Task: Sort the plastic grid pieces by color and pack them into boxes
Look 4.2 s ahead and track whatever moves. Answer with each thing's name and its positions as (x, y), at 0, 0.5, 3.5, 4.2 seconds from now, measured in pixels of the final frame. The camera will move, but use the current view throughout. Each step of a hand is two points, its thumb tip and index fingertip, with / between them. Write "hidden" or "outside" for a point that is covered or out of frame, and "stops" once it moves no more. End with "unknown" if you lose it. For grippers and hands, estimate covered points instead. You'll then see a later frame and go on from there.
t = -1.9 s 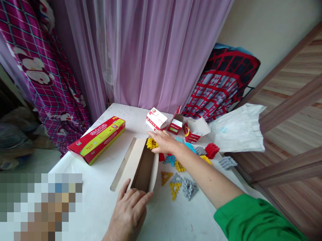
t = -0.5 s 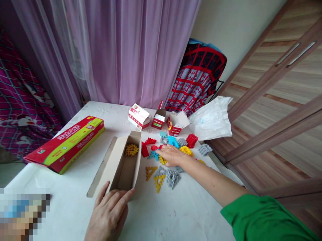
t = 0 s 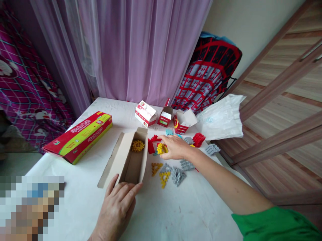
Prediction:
yellow square grid piece: (162, 149) (135, 153) (135, 158) (135, 158)
yellow solid-center grid piece: (209, 163) (209, 163) (206, 150) (132, 165)
right hand: (161, 157)/(158, 140) (135, 160)/(134, 144) (207, 157)/(203, 147) (134, 175)/(131, 160)

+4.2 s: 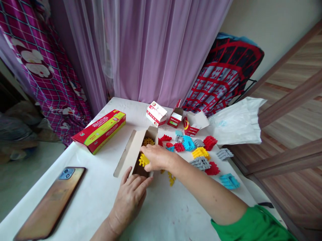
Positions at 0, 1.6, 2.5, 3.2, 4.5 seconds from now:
yellow solid-center grid piece: (144, 160) (144, 170) stops
yellow square grid piece: (199, 153) (199, 150) (159, 156) (151, 158) (143, 167)
left hand: (144, 185)/(154, 178) (140, 182)/(151, 177) (141, 186)/(148, 183) stops
right hand: (145, 169)/(142, 155) (199, 151)/(202, 145) (161, 162)/(156, 144) (149, 167)/(143, 148) (171, 158)/(163, 161)

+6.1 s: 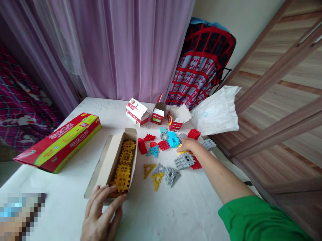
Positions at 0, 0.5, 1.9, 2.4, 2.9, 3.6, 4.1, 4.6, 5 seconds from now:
yellow solid-center grid piece: hidden hidden hidden hidden (190, 139) (123, 162) stops
left hand: (115, 200)/(122, 197) (115, 201)/(123, 196) (111, 207)/(123, 198) (110, 211)/(123, 199) (110, 208)/(123, 199) (110, 205)/(122, 199) (113, 203)/(123, 197) (114, 200)/(122, 196) (114, 200)/(122, 196)

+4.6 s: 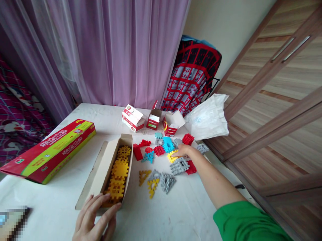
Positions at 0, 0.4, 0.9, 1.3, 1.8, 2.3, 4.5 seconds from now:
yellow square grid piece: (172, 157) (176, 154) (179, 145) (129, 150) (121, 155) stops
right hand: (172, 157)/(177, 153) (175, 156)/(176, 154) (176, 147)/(175, 143) (129, 149)/(125, 143) (139, 149)/(136, 151) (125, 146)/(130, 151) (177, 158)/(179, 155)

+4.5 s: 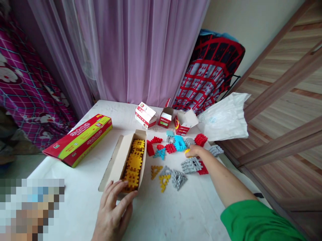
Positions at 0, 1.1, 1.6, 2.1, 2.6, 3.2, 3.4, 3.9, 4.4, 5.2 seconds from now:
yellow square grid piece: (188, 152) (141, 142) (136, 146) (139, 153) (137, 148) (142, 139) (138, 140) (139, 145) stops
right hand: (188, 157)/(190, 154) (140, 149)/(139, 138) (138, 153)/(135, 143) (144, 159)/(140, 149) (140, 156)/(138, 143) (139, 148)/(140, 136) (136, 148)/(137, 137) (138, 150)/(137, 140) (136, 152)/(135, 146) (140, 152)/(139, 142)

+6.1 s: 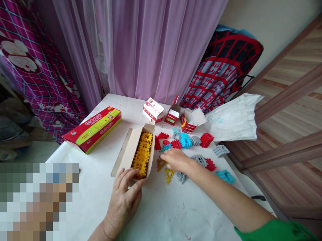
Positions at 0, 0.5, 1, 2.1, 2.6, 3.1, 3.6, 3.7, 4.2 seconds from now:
long open cardboard box: (138, 153) (138, 153) (138, 153) (138, 153) (138, 153) (138, 153) (138, 153) (138, 153) (127, 157)
yellow square grid piece: (139, 167) (139, 167) (139, 167) (139, 167) (139, 167) (139, 167) (139, 167) (139, 167) (117, 168)
yellow square grid piece: (146, 139) (146, 139) (146, 139) (146, 139) (146, 139) (146, 139) (146, 139) (146, 139) (143, 150)
yellow triangular grid piece: (161, 163) (158, 164) (149, 142) (144, 145) (144, 145) (144, 145) (144, 145) (144, 145) (136, 153)
yellow triangular grid piece: (169, 175) (169, 175) (169, 175) (167, 176) (148, 152) (142, 155) (142, 155) (142, 155) (129, 158)
left hand: (135, 185)/(145, 180) (135, 185)/(145, 180) (136, 185)/(145, 180) (136, 184)/(144, 179) (135, 185)/(145, 180) (118, 179)/(120, 172) (111, 175)/(105, 165) (110, 171)/(104, 161) (90, 166)/(89, 165)
right hand: (169, 164)/(164, 162) (165, 163)/(163, 162) (154, 141)/(152, 142) (169, 173)/(166, 172) (151, 148)/(150, 149) (164, 141)/(159, 140) (151, 125)/(150, 128) (150, 129)/(150, 130) (154, 149)/(152, 147)

